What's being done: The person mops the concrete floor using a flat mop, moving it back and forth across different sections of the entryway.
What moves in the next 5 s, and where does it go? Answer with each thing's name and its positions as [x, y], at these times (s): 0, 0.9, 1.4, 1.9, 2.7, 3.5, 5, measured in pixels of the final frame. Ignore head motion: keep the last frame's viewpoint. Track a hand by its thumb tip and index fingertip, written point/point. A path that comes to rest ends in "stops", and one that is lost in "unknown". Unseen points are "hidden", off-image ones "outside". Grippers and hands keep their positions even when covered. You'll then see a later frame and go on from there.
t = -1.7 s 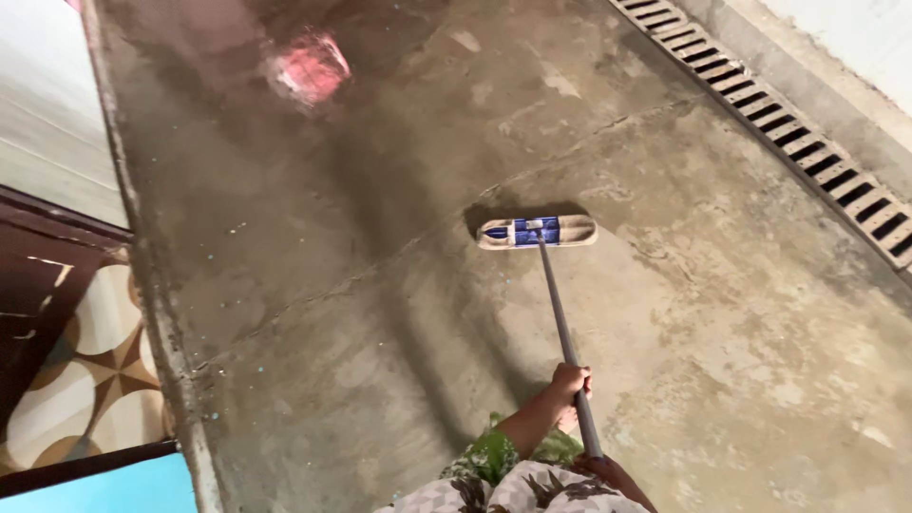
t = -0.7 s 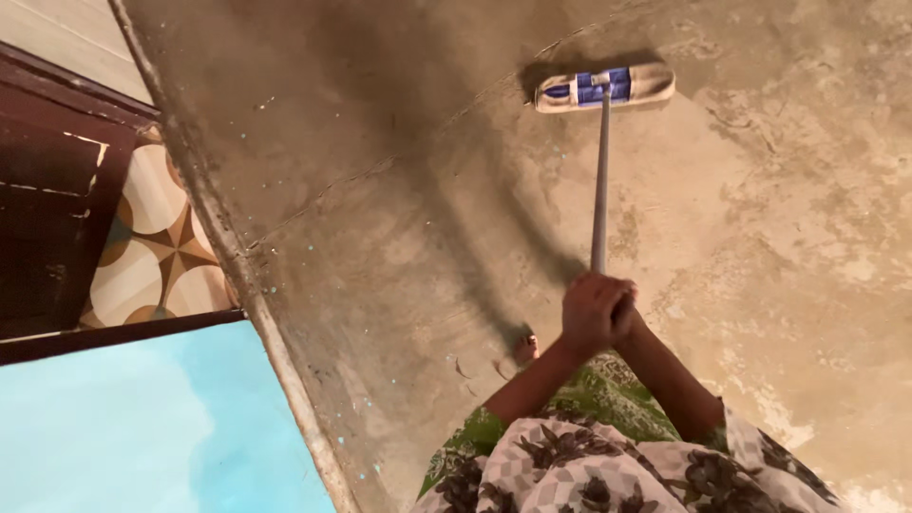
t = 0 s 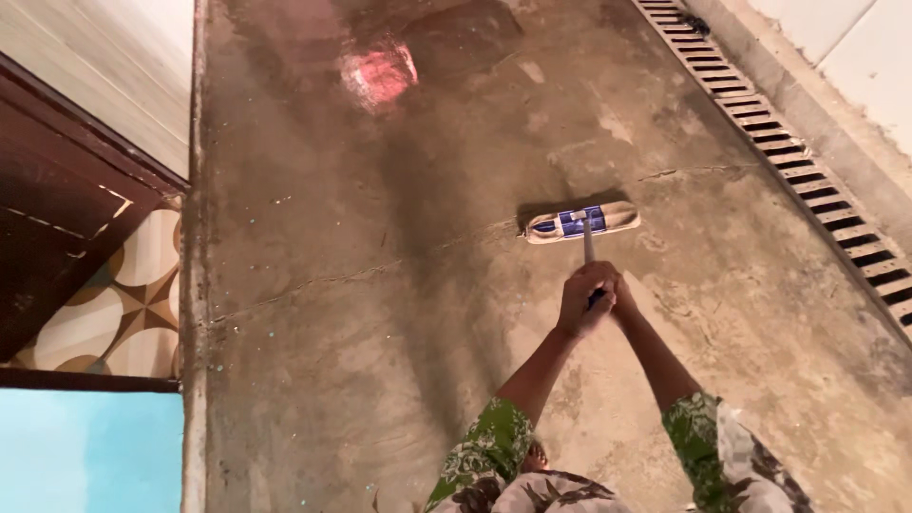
flat mop with blue head and grey handle: [586, 224] [529, 462] outside outside outside outside [658, 316]
left hand: [610, 289]/[605, 294] outside outside outside outside outside [549, 474]/[549, 483]
right hand: [575, 296]/[587, 274] outside outside outside outside outside [559, 428]/[567, 418]

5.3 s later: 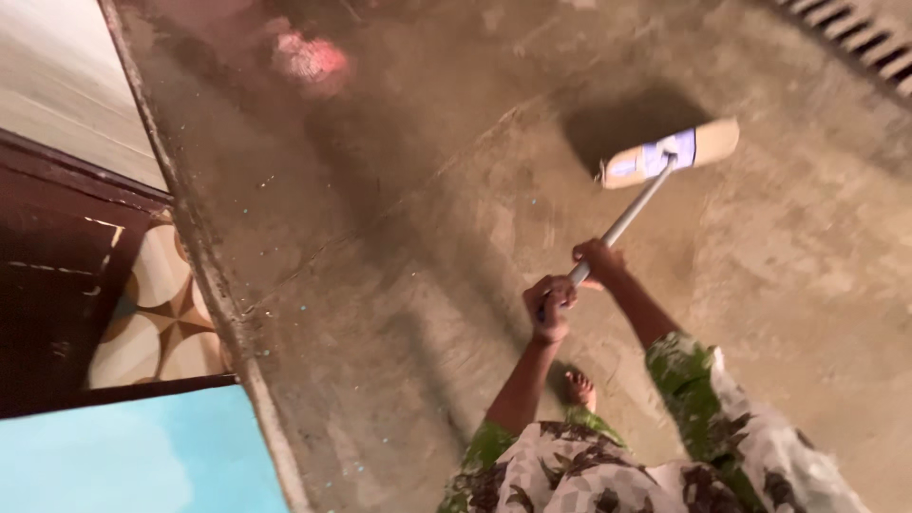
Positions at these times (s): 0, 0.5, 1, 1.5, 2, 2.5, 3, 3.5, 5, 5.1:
flat mop with blue head and grey handle: [670, 155] [616, 388] [594, 417] [662, 347] [794, 261] outside outside [788, 397] outside outside
left hand: [556, 287]/[565, 296] [479, 470]/[480, 487] outside [502, 509]/outside [642, 446]/[639, 452] [817, 332]/[822, 333] [787, 350]/[783, 359] outside outside outside
right hand: [578, 275]/[575, 260] [521, 409]/[526, 394] [511, 481]/[513, 478] [549, 435]/[549, 425] [639, 392]/[643, 379] [771, 293]/[783, 286] [742, 308]/[750, 308] [649, 438]/[663, 439] outside outside

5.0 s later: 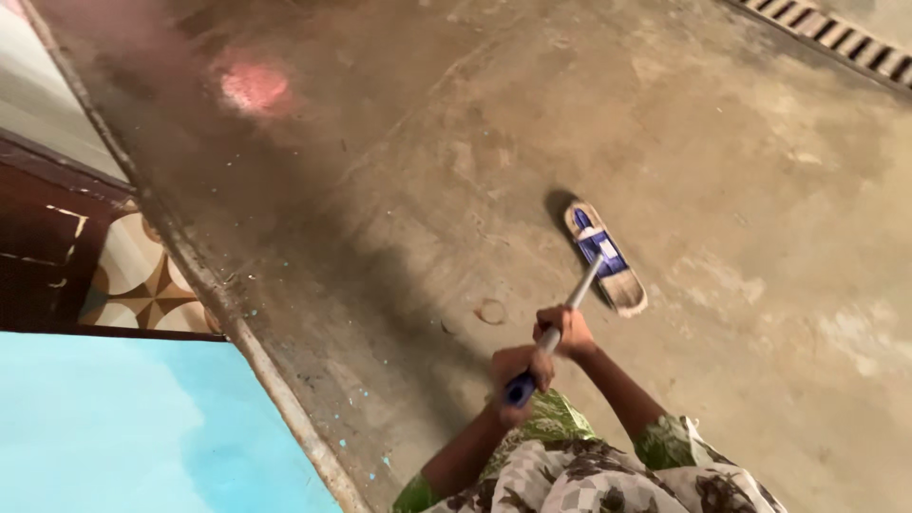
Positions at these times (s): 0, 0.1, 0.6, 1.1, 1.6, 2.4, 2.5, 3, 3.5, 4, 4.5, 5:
flat mop with blue head and grey handle: [603, 256] [607, 269] [624, 358] [636, 314] [677, 219] [773, 89] [790, 65] outside outside outside outside outside
left hand: [508, 417]/[539, 386] [530, 435]/[550, 404] outside outside [585, 440]/[583, 440] [709, 232]/[706, 241] [732, 189]/[727, 204] [802, 46]/[790, 72] outside outside outside [654, 84]/[655, 89]
right hand: [538, 330]/[549, 332] [543, 339]/[556, 340] [543, 448]/[552, 451] [570, 437]/[572, 431] [597, 361]/[600, 354] [688, 252]/[690, 235] [697, 227]/[702, 212] [747, 139]/[751, 125] [781, 48]/[785, 40] [772, 28]/[777, 19] [724, 67]/[731, 58] [621, 142]/[610, 135]

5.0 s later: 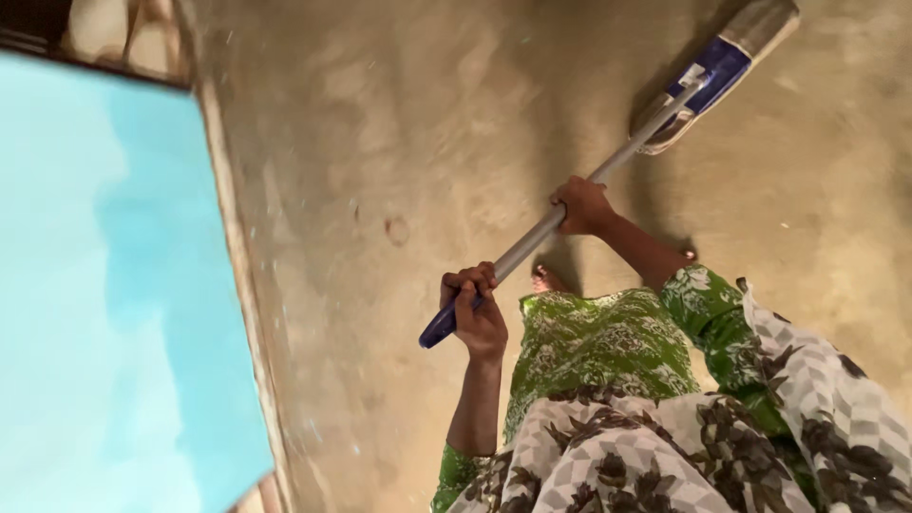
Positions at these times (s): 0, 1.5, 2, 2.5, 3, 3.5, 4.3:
flat mop with blue head and grey handle: [704, 80] [526, 221] [780, 167] [864, 197] outside [845, 195] [799, 199]
left hand: [469, 287]/[469, 291] [595, 466]/[583, 455] [806, 364]/[779, 367] outside/[878, 430] [864, 424]/[839, 427] [775, 403]/[756, 405] [740, 461]/[714, 446]
right hand: [559, 227]/[559, 210] [564, 293]/[560, 286] [691, 224]/[695, 210] [773, 246]/[784, 239] [789, 252]/[797, 219] [736, 267]/[722, 255] [700, 300]/[703, 280]

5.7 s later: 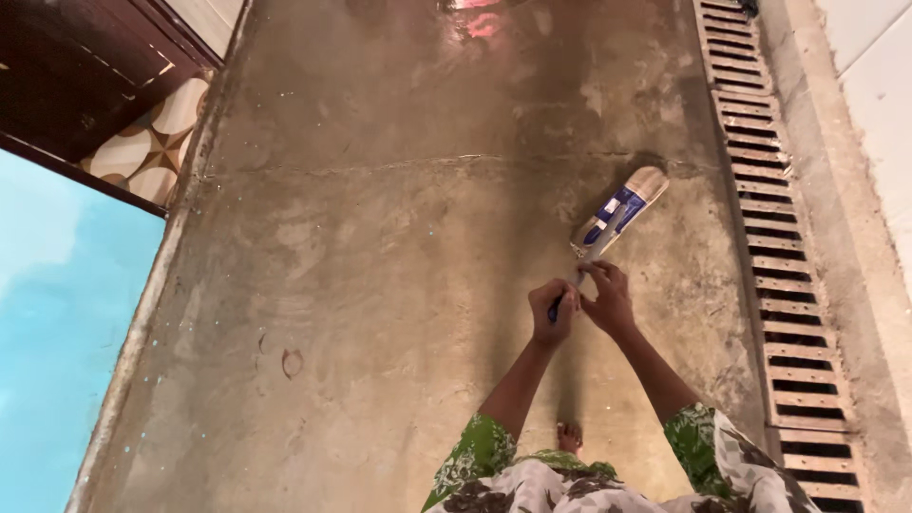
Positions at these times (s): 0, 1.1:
flat mop with blue head and grey handle: [620, 211] [619, 258]
left hand: [573, 293]/[574, 304] [568, 351]/[566, 354]
right hand: [581, 290]/[582, 268] [561, 323]/[560, 314]

